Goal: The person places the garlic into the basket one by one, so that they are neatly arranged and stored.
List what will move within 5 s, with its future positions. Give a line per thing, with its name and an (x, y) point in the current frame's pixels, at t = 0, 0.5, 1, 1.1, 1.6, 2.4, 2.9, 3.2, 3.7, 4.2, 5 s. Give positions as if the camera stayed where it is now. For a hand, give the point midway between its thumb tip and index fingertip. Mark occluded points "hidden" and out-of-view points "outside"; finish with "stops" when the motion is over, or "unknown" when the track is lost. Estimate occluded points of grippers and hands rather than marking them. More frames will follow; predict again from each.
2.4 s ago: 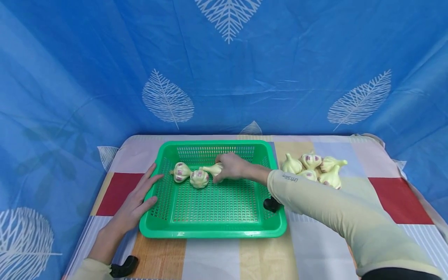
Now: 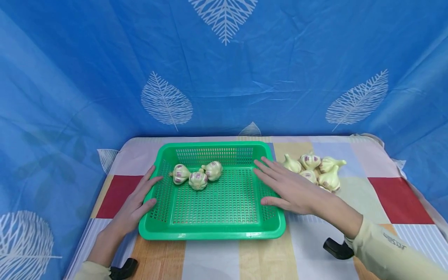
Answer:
garlic bulb: hidden hidden (323, 196) (323, 196) (323, 196) (323, 196) (324, 198) (326, 200) (326, 201) (339, 195) (336, 181)
right hand: (258, 185) (293, 193) (316, 208) (320, 211) (338, 218) (337, 209) (329, 197) (324, 198) (326, 198) (340, 192) (339, 179)

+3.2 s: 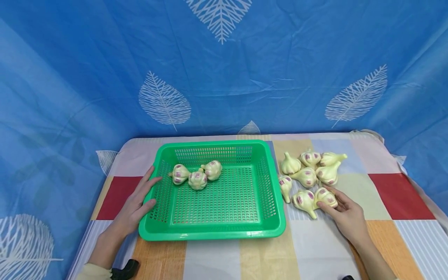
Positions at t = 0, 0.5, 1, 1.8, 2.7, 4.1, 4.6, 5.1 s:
garlic bulb: (326, 198) (326, 199) (339, 192) (336, 179) (288, 171) (238, 172) (232, 174) (228, 173)
right hand: (324, 195) (326, 195) (340, 190) (339, 177) (289, 169) (234, 172) (229, 177) (225, 176)

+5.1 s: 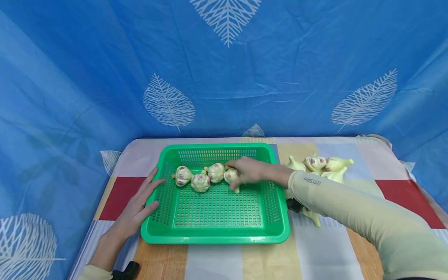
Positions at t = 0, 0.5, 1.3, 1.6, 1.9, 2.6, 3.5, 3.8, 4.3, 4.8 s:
right hand: (228, 179) (231, 172) (251, 180) (271, 188) (291, 202) (331, 223) (322, 212) (316, 205) stops

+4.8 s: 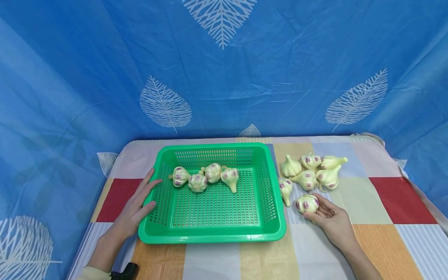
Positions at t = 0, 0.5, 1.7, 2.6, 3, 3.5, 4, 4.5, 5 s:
garlic bulb: (307, 205) (309, 199) (284, 188) (232, 201) (217, 202) (203, 200) (186, 204) (182, 200) (177, 200)
right hand: (313, 204) (315, 198) (289, 186) (233, 199) (215, 201) (202, 200) (185, 204) (180, 202) (177, 202)

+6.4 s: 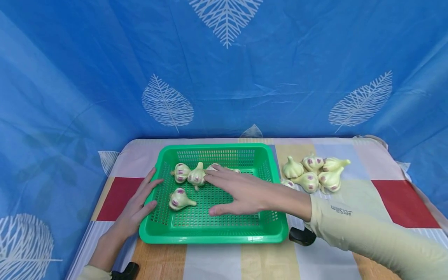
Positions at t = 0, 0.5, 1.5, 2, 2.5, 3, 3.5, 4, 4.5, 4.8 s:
garlic bulb: (288, 184) (288, 184) (288, 184) (288, 184) (288, 184) (288, 184) (288, 189) (288, 189) (295, 188) (300, 182)
right hand: (206, 193) (240, 203) (300, 216) (313, 220) (299, 206) (291, 194) (289, 189) (289, 190) (300, 187) (305, 181)

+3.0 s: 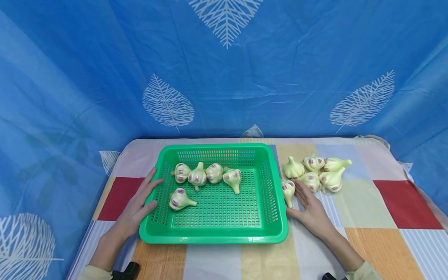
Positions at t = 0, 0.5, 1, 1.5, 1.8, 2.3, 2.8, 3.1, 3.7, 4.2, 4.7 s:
garlic bulb: (288, 189) (288, 189) (288, 189) (295, 188) (299, 181) (301, 171) (278, 177) (255, 188) (222, 197) (209, 200) (201, 202)
right hand: (292, 194) (289, 189) (290, 190) (301, 188) (306, 182) (309, 171) (284, 176) (258, 187) (224, 197) (210, 201) (202, 204)

